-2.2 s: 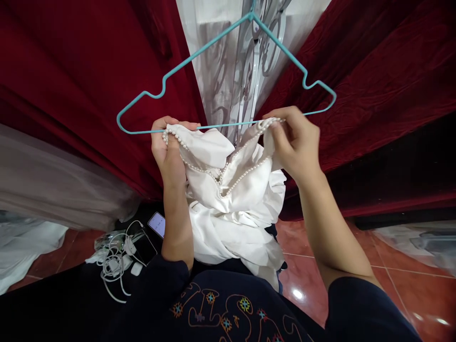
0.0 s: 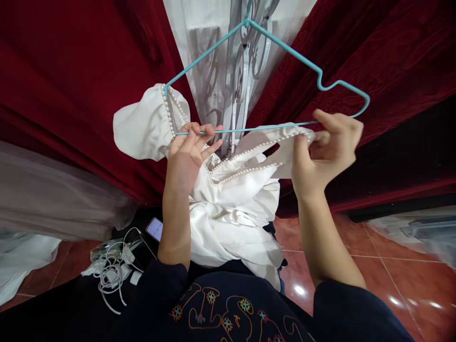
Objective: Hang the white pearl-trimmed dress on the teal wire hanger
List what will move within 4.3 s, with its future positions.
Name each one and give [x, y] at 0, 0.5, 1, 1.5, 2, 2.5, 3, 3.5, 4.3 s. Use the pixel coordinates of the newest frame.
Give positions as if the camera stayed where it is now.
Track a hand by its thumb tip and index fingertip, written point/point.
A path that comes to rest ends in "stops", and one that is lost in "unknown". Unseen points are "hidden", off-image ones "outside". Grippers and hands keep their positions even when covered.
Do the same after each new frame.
white pearl-trimmed dress: [232, 195] [232, 186] [225, 191] [226, 193] [227, 193] [221, 190] [223, 193] stops
teal wire hanger: [249, 85] [238, 85] [235, 87] [239, 90] [240, 89] [239, 89] [231, 90] [221, 93] [215, 91]
left hand: [196, 124]/[198, 134] [184, 119]/[184, 136] [187, 122]/[190, 139] [182, 150]/[197, 155] [170, 123]/[164, 116] [111, 117]/[110, 113] [172, 138]/[171, 122] [177, 145]/[184, 139] [163, 140]/[171, 135]
right hand: [303, 136]/[312, 118] [378, 100]/[395, 78] [349, 76]/[344, 67] [245, 141]/[238, 136] [245, 138]/[238, 139] [248, 141]/[240, 139] [250, 140]/[239, 140] [250, 139]/[240, 140] [328, 77]/[314, 73]

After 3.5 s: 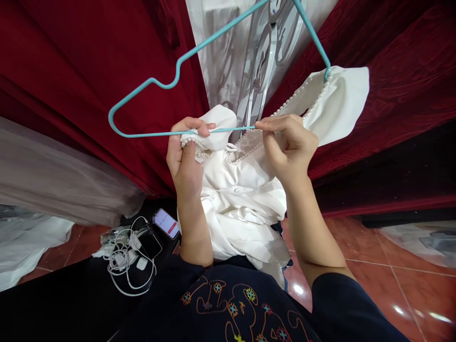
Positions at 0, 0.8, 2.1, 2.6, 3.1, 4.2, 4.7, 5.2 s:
white pearl-trimmed dress: [237, 188] [236, 187] [231, 202] [231, 198] [234, 200] hidden hidden hidden
teal wire hanger: [242, 78] [238, 74] [273, 74] [275, 73] [274, 73] [268, 73] [265, 69] [259, 70]
left hand: [191, 134]/[198, 128] [178, 128]/[185, 124] [137, 131]/[132, 111] [140, 50]/[156, 30] [150, 42]/[166, 18] [220, 128]/[233, 124] stops
right hand: [269, 132]/[257, 133] [365, 62]/[349, 58] [296, 127]/[293, 123] [293, 127]/[292, 124] [293, 125]/[289, 124] unknown

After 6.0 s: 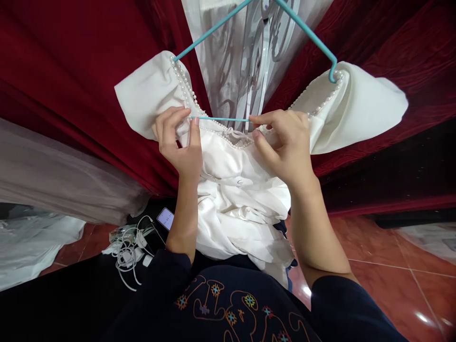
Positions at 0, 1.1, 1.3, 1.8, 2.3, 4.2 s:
left hand: [191, 119]/[186, 112] [148, 104]/[143, 84] [137, 108]/[123, 81] [140, 99]/[143, 87] [133, 99]/[138, 82] unknown
right hand: [257, 134]/[250, 127] [264, 135]/[256, 128] [266, 134]/[258, 127] [266, 133]/[258, 127] [266, 134]/[258, 128] [396, 120]/[390, 135]

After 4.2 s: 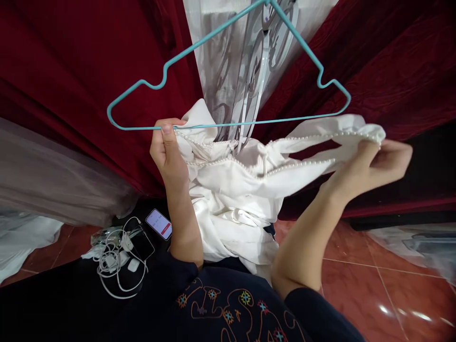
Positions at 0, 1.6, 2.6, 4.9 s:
white pearl-trimmed dress: [235, 195] [224, 195] [237, 193] [236, 191]
teal wire hanger: hidden [273, 80] [272, 77] [260, 74]
right hand: [373, 135]/[367, 147] [275, 134]/[282, 142] [271, 137]/[279, 150] [342, 75]/[354, 84]

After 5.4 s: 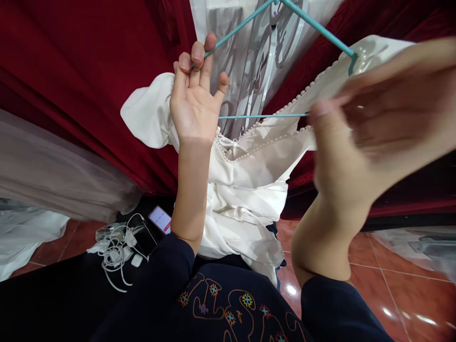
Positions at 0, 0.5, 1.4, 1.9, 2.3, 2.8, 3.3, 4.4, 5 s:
white pearl-trimmed dress: [241, 188] [239, 188] [230, 188] [235, 190] [240, 185] [236, 204] [225, 209] [234, 199] [238, 195]
teal wire hanger: [271, 68] [267, 72] [258, 76] [251, 74] [252, 74] [275, 77] [264, 78] [271, 76] [272, 76]
left hand: [177, 66]/[185, 75] [186, 108]/[189, 90] [167, 145]/[165, 139] [180, 121]/[180, 119] [173, 119]/[174, 115] [191, 129]/[191, 125] [159, 149]/[151, 143] [218, 138]/[226, 135] [209, 125]/[205, 132]
right hand: [313, 102]/[341, 86] [261, 133]/[249, 127] [255, 136]/[244, 124] [293, 109]/[325, 80] [394, 53]/[395, 50] [320, 143]/[331, 131] [275, 132]/[269, 132] [278, 131]/[274, 131] [341, 142]/[353, 145]

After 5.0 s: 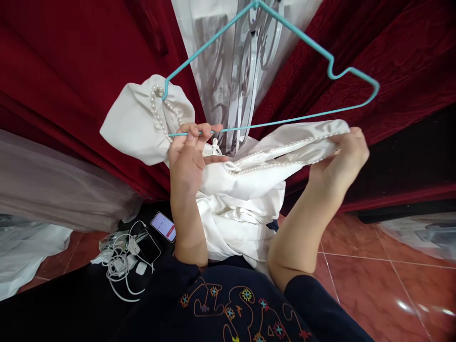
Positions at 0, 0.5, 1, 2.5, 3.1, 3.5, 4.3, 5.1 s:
white pearl-trimmed dress: [237, 195] [237, 191] [238, 186] [233, 187] [232, 187] [227, 188] [235, 191] [226, 204]
teal wire hanger: [255, 78] [254, 76] [242, 80] [241, 82] [232, 81] [215, 81] [231, 81] [260, 76]
left hand: [198, 129]/[196, 136] [198, 130]/[193, 135] [196, 128]/[192, 134] [143, 138]/[143, 131] [181, 139]/[188, 119] [173, 133]/[181, 131] [180, 130]/[185, 132] [159, 134]/[154, 124]

